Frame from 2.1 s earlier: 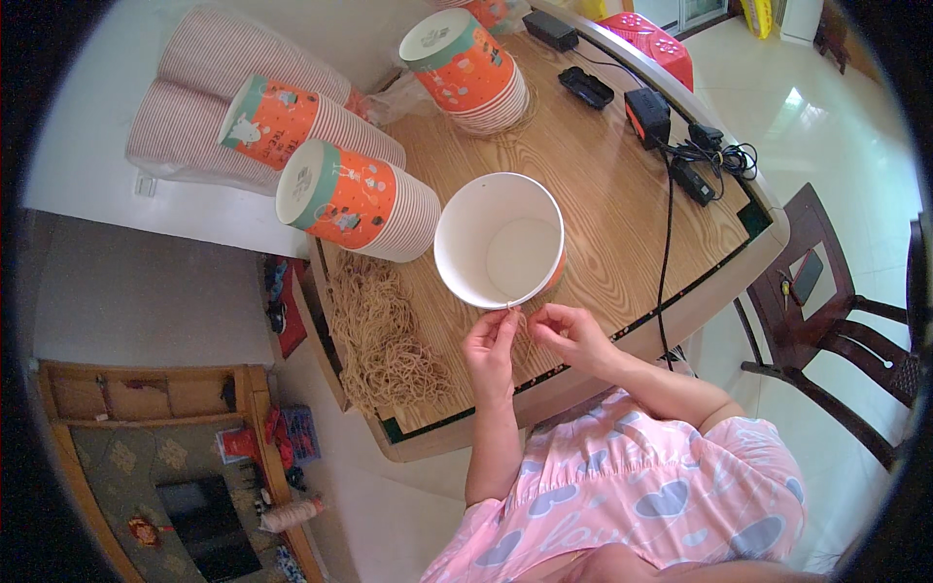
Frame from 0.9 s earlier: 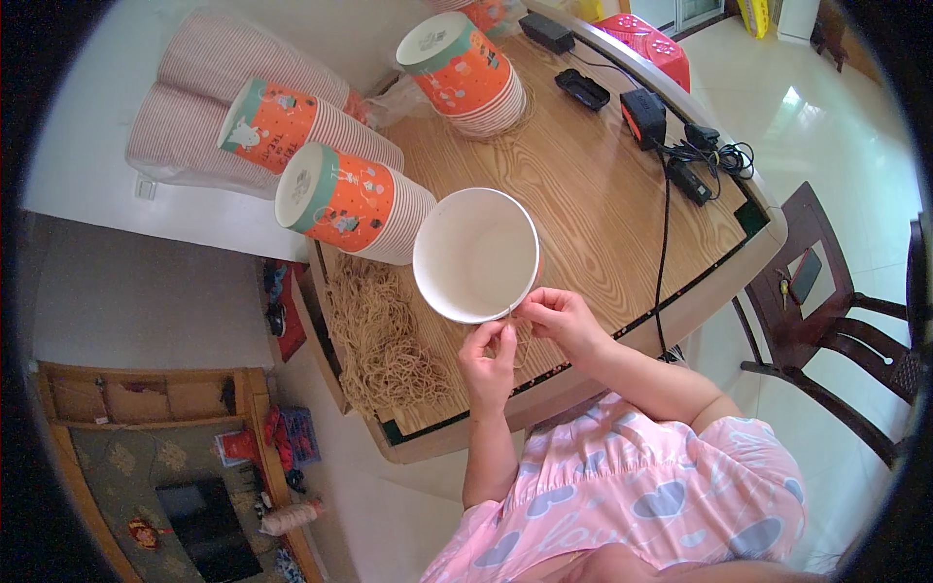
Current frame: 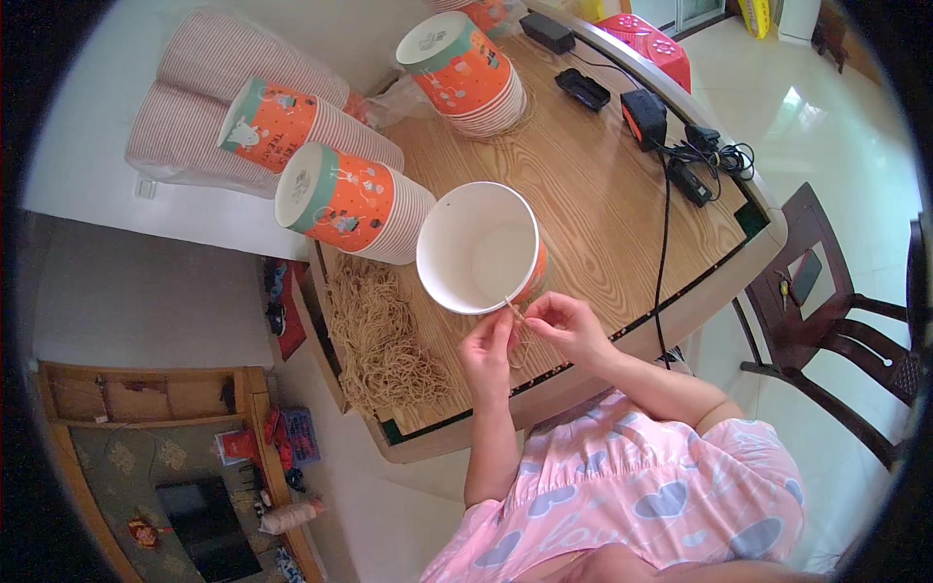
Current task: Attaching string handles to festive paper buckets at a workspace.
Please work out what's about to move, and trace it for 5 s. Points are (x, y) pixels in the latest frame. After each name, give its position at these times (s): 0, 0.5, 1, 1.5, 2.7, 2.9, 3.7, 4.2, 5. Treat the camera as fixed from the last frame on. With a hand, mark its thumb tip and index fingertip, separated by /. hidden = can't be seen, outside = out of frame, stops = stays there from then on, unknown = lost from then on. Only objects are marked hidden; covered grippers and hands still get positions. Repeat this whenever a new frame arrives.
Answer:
piece of jute string: (518, 316) (517, 318) (516, 319) (519, 319) (520, 320) (520, 323) (525, 341) stops
right hand: (529, 324)/(529, 318) (525, 328)/(529, 328) (524, 328)/(528, 329) (526, 324)/(529, 326) (527, 319)/(525, 317) (531, 332)/(529, 330) (535, 362)/(536, 363) (539, 380)/(537, 378) (537, 367)/(536, 367)

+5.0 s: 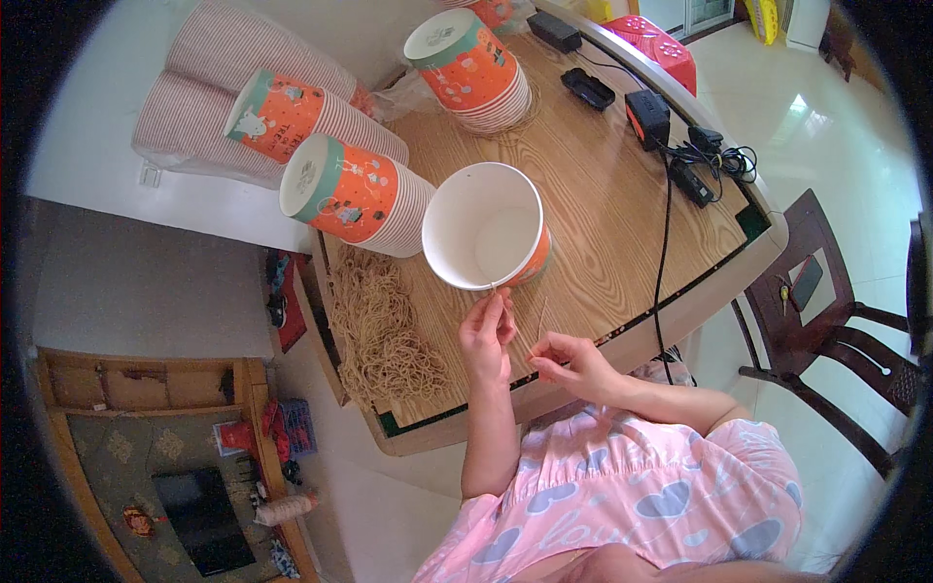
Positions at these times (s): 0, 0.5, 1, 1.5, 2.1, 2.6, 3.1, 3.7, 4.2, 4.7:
orange paper bucket with white interior: (485, 229) (490, 229) (484, 222) (481, 223) (482, 232) (483, 230) (482, 227) (533, 267) (536, 263) (495, 314)
piece of jute string: (522, 338) (512, 337) (495, 298) (498, 298) (500, 295) (508, 307) (507, 312) (515, 306) (502, 320) (544, 288)
left hand: (494, 298)/(503, 291) (497, 298)/(501, 291) (482, 288)/(478, 287) (485, 289)/(483, 288) (497, 298)/(494, 294) (495, 291)/(497, 285) (490, 290)/(494, 287) (465, 279)/(458, 266) (471, 275)/(410, 247) (437, 295)/(426, 262)
right hand: (535, 362)/(534, 362) (534, 366)/(531, 356) (520, 319)/(513, 301) (511, 286)/(500, 280) (515, 316)/(514, 302) (520, 322)/(524, 317) (521, 333)/(527, 328) (560, 313)/(552, 329) (583, 284)/(575, 315) (756, 189)/(727, 209)

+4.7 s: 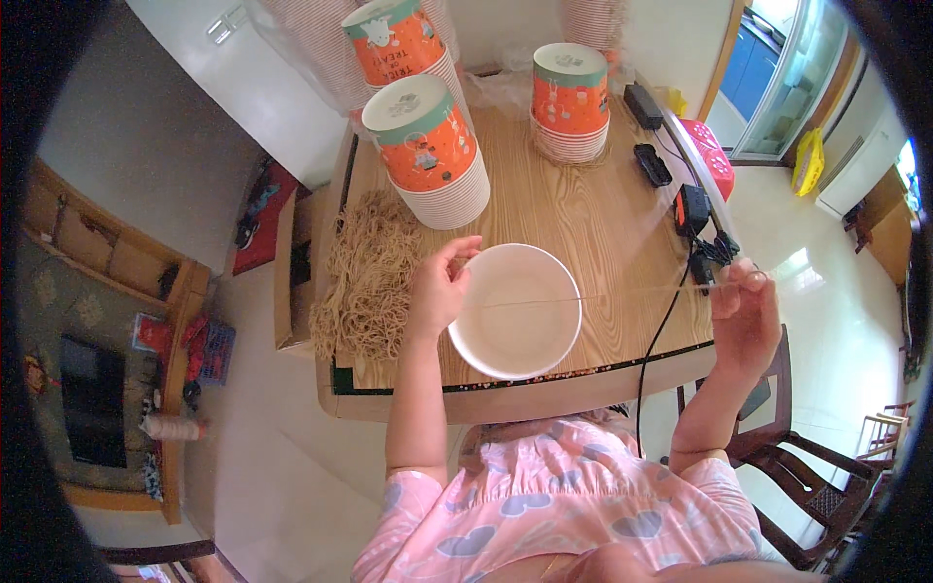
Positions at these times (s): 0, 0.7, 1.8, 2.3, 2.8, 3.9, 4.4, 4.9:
orange paper bucket with white interior: (515, 310) (588, 310) (575, 316) (577, 315) hidden (577, 315) stops
left hand: (468, 272)/(473, 238) (520, 324)/(500, 288) (505, 339)/(506, 331) (504, 338)/(504, 327) unknown
right hand: (776, 279)/(756, 284) (618, 305)/(601, 281) (551, 332)/(550, 326) (545, 328)/(548, 325) (544, 326)/(548, 322) (542, 333)/(547, 331) (544, 331)/(547, 328) (541, 339)/(543, 331)

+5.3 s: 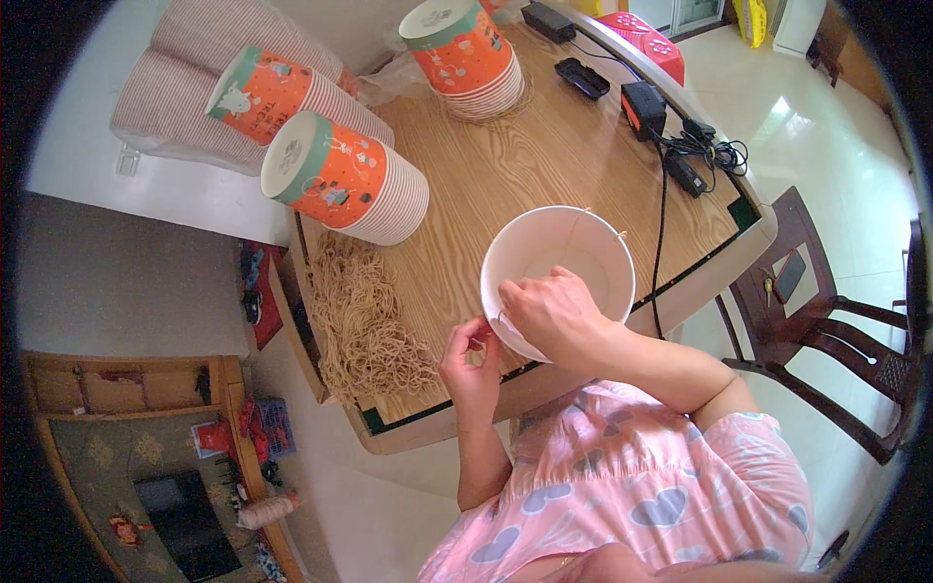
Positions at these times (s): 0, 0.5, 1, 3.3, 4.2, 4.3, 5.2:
orange paper bucket with white interior: (558, 277) (559, 276) (559, 277) (559, 278) (522, 221) (511, 226) (525, 231)
piece of jute string: (569, 245) (570, 247) (569, 247) (570, 252) (537, 259) (530, 260) (501, 212)
left hand: (493, 333)/(486, 322) (493, 332)/(487, 325) (493, 333)/(487, 327) (497, 333)/(487, 320) (564, 356)/(560, 355) (564, 351)/(560, 349) (499, 269)/(488, 232)
right hand: (518, 315)/(520, 304) (515, 325)/(523, 317) (520, 330)/(516, 318) (525, 323)/(530, 316) (569, 302)/(556, 303) (570, 297)/(555, 299) (533, 327)/(530, 334)

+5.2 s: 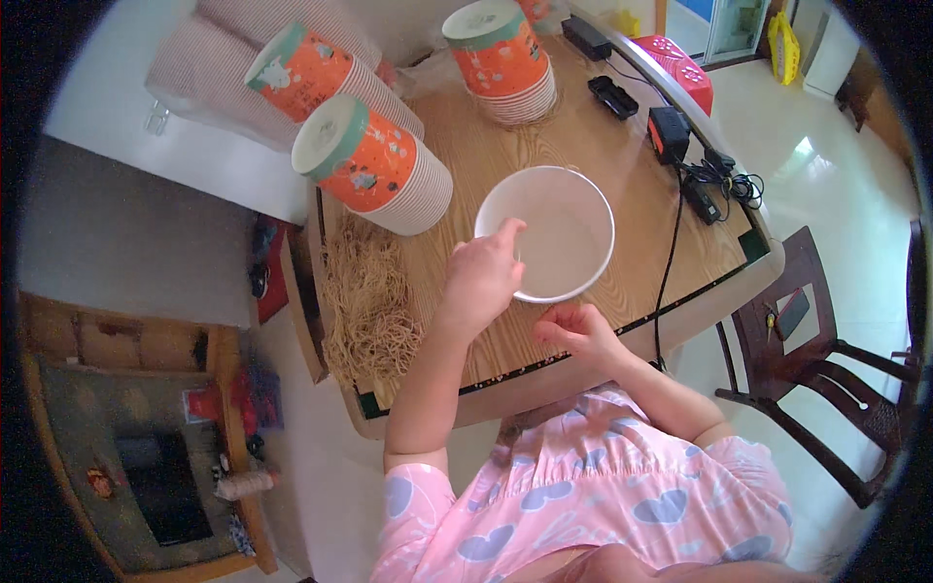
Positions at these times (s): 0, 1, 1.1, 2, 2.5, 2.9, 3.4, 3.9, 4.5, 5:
orange paper bucket with white interior: (547, 233) (513, 208) (513, 208) (543, 219) stops
piece of jute string: (526, 211) (506, 249) (506, 248) (531, 256) stops
left hand: (517, 265)/(511, 229) (507, 283)/(521, 272) (505, 283)/(522, 272) (543, 314)/(541, 315) (536, 307)/(533, 295) (528, 300)/(528, 294) (527, 297)/(523, 295) (527, 297)/(525, 294) (527, 302)/(525, 300) (526, 308)/(532, 293)
right hand: (541, 327)/(538, 333) (557, 280)/(550, 279) (557, 281)/(552, 279) (563, 309)/(558, 300) (563, 299)/(554, 292) (549, 293)/(541, 294) (556, 293)/(545, 290) (548, 306)/(542, 304) (545, 317)/(542, 318) (547, 310)/(544, 311)

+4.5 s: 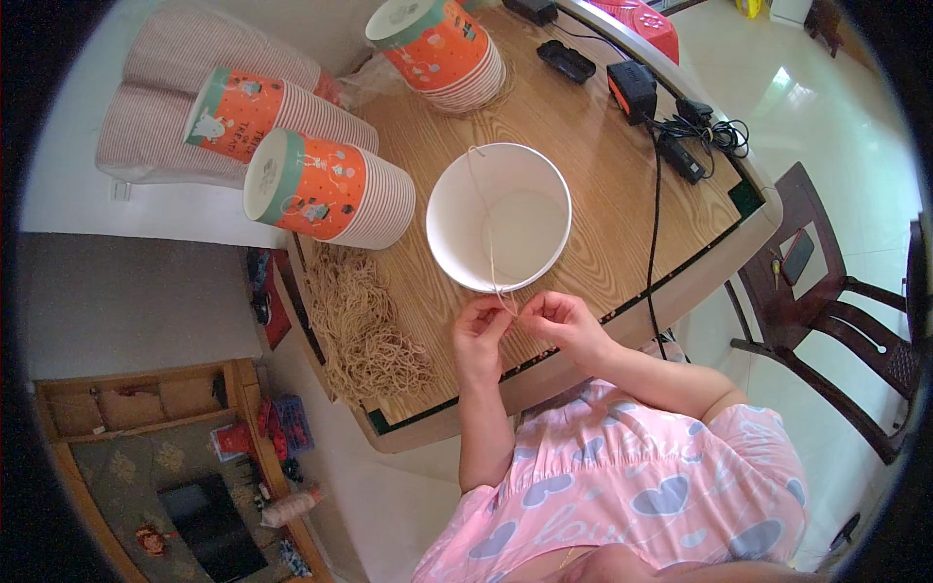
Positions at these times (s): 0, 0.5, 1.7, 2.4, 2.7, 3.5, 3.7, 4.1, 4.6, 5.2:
piece of jute string: (491, 259) (498, 259) (502, 253) stops
left hand: (504, 306)/(503, 305) (503, 314)/(508, 296) (508, 311)/(504, 308) (508, 311)/(507, 303) (514, 310)/(508, 306) (495, 299)/(488, 294) (510, 299)/(510, 290) (512, 296)/(513, 289) (511, 295)/(512, 291) (516, 301)/(519, 298)
right hand: (525, 320)/(523, 321) (527, 311)/(526, 311) (525, 309)/(526, 301) (525, 301)/(522, 293) (526, 296)/(525, 292) (527, 294)/(526, 289) (527, 296)/(524, 292) (527, 290)/(526, 286) (531, 300)/(529, 293) (536, 292)/(531, 282)

